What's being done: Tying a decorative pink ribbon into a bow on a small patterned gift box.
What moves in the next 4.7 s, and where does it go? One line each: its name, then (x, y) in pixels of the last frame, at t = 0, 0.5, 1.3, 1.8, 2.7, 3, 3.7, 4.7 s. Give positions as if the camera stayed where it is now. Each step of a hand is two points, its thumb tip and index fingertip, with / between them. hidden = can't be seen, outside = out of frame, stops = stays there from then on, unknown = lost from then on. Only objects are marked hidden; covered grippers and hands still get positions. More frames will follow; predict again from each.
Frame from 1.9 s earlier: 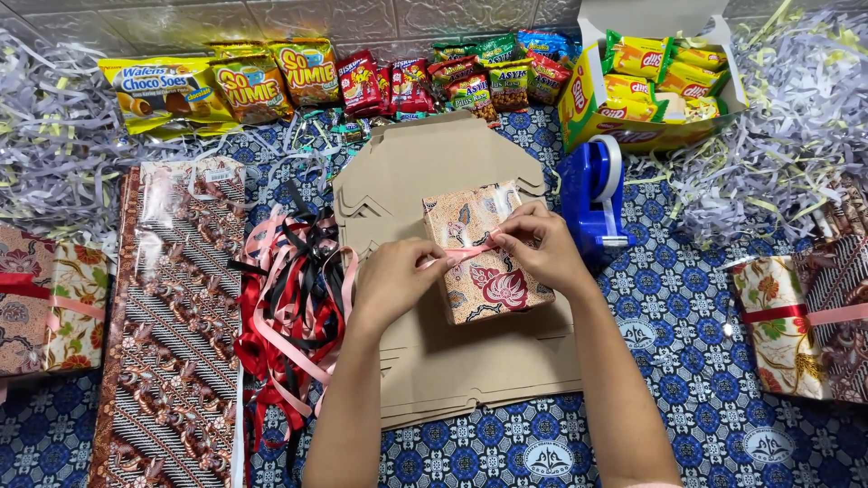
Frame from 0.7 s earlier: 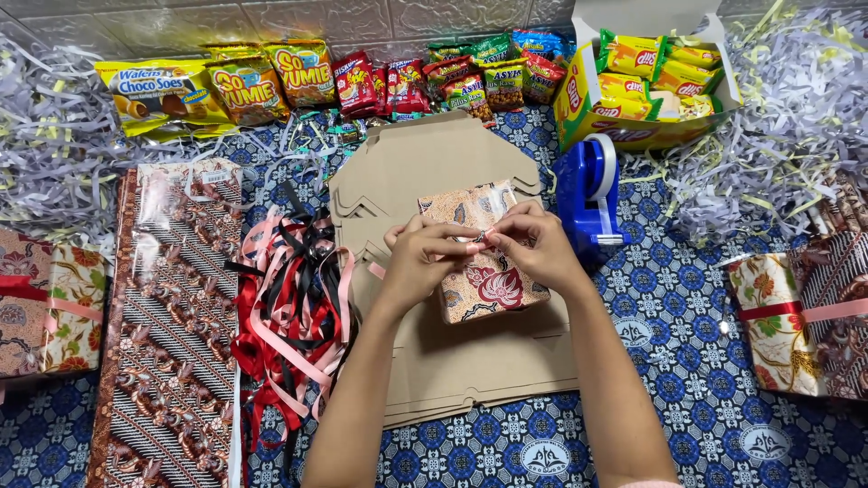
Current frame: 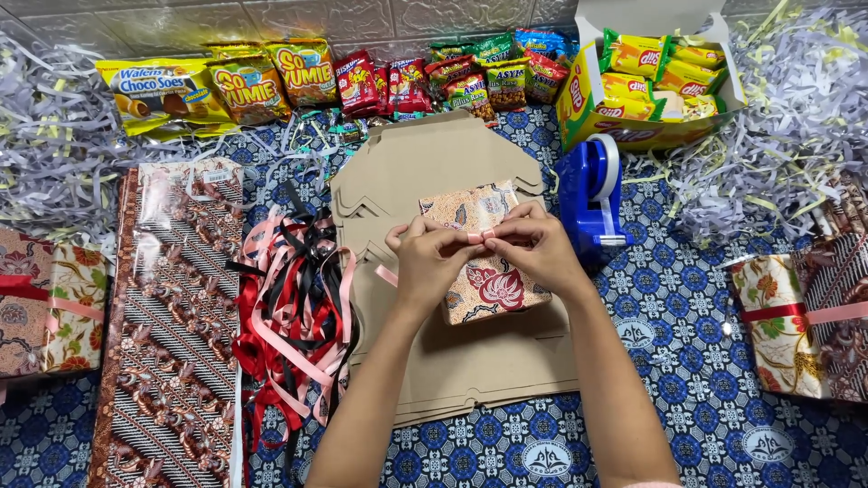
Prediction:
right hand: (489, 248)/(488, 233) (486, 249)/(485, 231) (502, 231)/(489, 215) (502, 244)/(493, 235) (491, 250)/(497, 229) (493, 241)/(494, 231) (490, 233)/(487, 227) (515, 253)/(511, 237)

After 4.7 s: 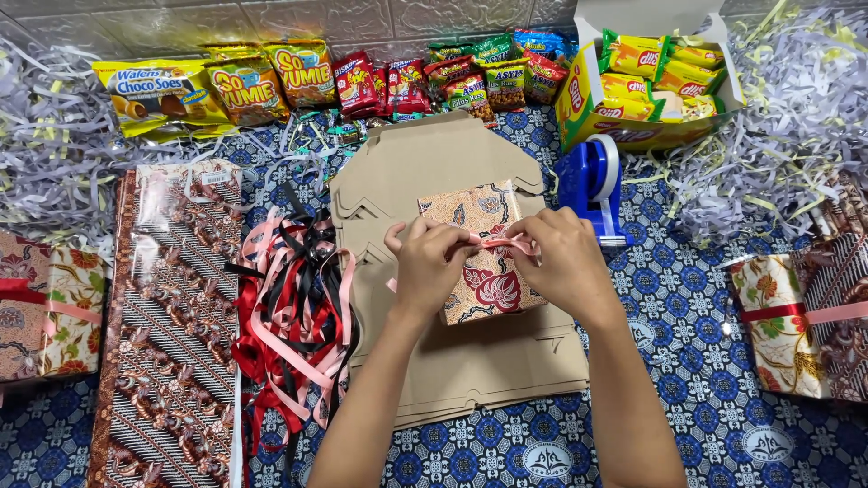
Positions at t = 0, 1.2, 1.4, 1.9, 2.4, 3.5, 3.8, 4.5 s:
pink ribbon: (496, 243) (494, 244) (490, 244) (488, 244) (477, 239) (475, 233) (484, 238) (482, 240)
right hand: (514, 254)/(511, 238) (510, 236)/(528, 240) (511, 254)/(520, 256) (487, 256)/(484, 249) (484, 243)/(484, 239) (485, 247)/(477, 237) (484, 244)/(503, 244) (493, 246)/(492, 242)

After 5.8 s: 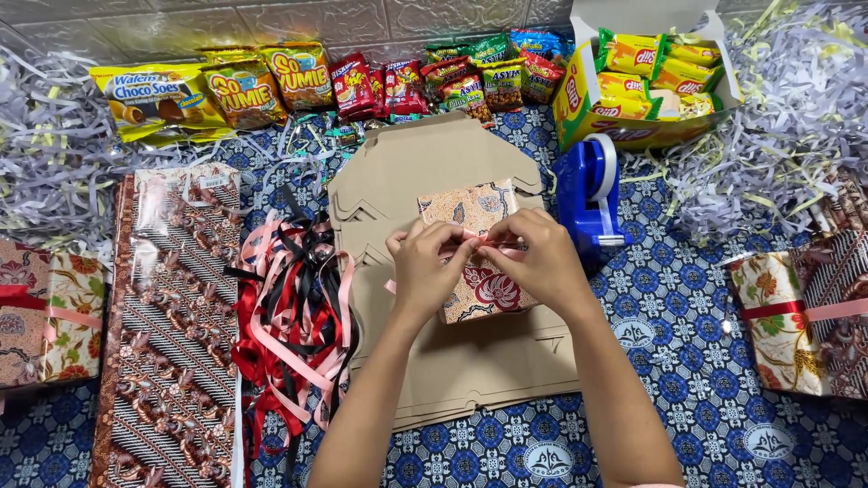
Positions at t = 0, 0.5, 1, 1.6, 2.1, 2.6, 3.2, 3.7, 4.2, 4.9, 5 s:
pink ribbon: (475, 237) (480, 237) (476, 240) (485, 248) (490, 243) (491, 242) (487, 246) (493, 241) (490, 245) (476, 233) (475, 234)
left hand: (478, 241)/(473, 238) (478, 241)/(472, 237) (474, 243)/(472, 235) (474, 240)/(472, 237) (479, 241)/(472, 240) (479, 243)/(475, 240) (466, 256)/(475, 256) (463, 249)/(474, 250) (463, 248)/(476, 248) (473, 239)/(469, 236) (473, 239)/(469, 236)
right hand: (486, 252)/(486, 241) (493, 244)/(492, 236) (482, 247)/(478, 239) (487, 267)/(487, 253) (505, 259)/(500, 256) (507, 253)/(509, 248) (506, 241)/(509, 240) (512, 232)/(518, 234) (513, 266)/(515, 268) (478, 246)/(476, 235) (479, 247)/(477, 233)

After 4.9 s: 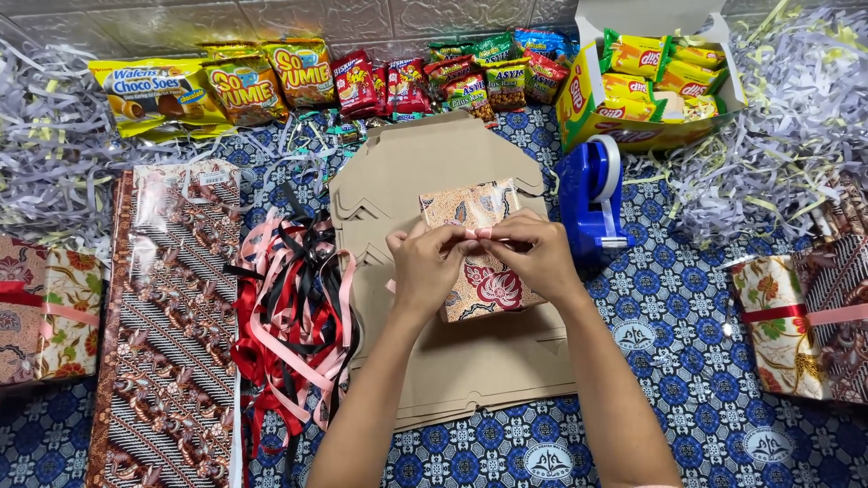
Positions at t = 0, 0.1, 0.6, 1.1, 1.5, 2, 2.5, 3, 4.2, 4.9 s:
left hand: (476, 240)/(472, 237) (476, 240)/(472, 237) (475, 236)/(471, 237) (472, 226)/(469, 230) (469, 241)/(476, 241) (472, 242)/(471, 241) (473, 246)/(455, 234) (473, 250)/(476, 244) (476, 257)/(476, 249) (475, 249)/(477, 255)

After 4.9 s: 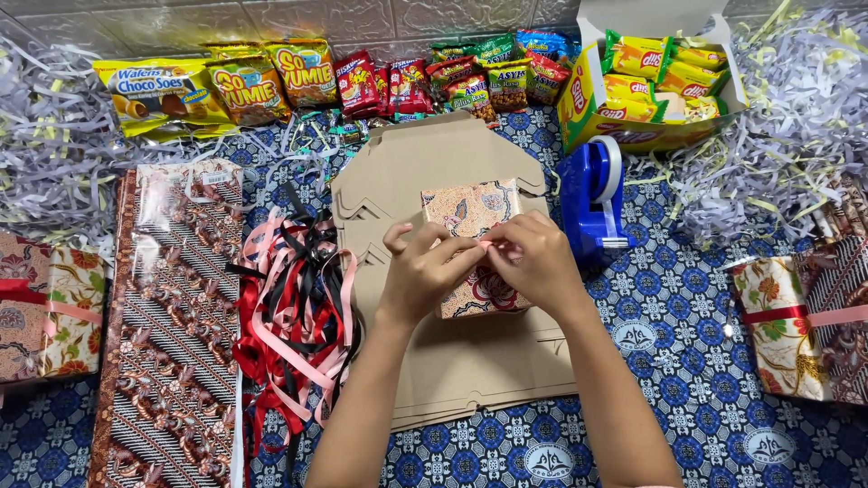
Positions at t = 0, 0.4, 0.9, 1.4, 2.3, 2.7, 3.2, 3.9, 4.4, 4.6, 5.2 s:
left hand: (476, 248)/(478, 254) (484, 253)/(481, 258) (474, 251)/(476, 256) (483, 250)/(478, 265) (490, 256)/(476, 265) (487, 255)/(478, 262) (480, 249)/(468, 266) (480, 247)/(475, 260) (473, 255)/(466, 265) (471, 253)/(465, 263) (467, 269)/(470, 275)
right hand: (490, 247)/(486, 241) (493, 259)/(491, 249) (489, 245)/(481, 243) (495, 269)/(490, 252) (489, 256)/(492, 256) (490, 251)/(494, 253) (492, 254)/(491, 253) (494, 249)/(496, 251) (502, 238)/(506, 241) (501, 242)/(501, 247) (506, 236)/(513, 241)

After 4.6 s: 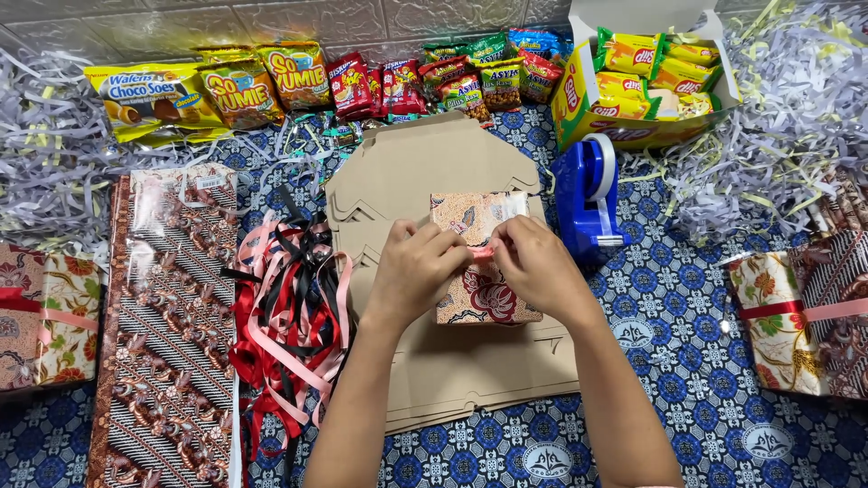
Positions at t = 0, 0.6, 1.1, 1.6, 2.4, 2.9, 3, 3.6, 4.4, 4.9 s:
left hand: (466, 253)/(459, 264) (462, 270)/(465, 276) (463, 266)/(463, 260) (470, 274)/(466, 270) (469, 266)/(462, 253) (470, 268)/(462, 251) (469, 265)/(461, 253) (453, 261)/(464, 255) (472, 263)/(468, 248) (464, 256)/(459, 254)
right hand: (495, 242)/(496, 247) (501, 236)/(508, 240) (484, 247)/(495, 241) (489, 230)/(489, 230) (491, 246)/(493, 238) (490, 242)/(490, 239) (488, 239)/(489, 237) (497, 230)/(500, 236) (496, 249)/(495, 247) (518, 237)/(509, 237)

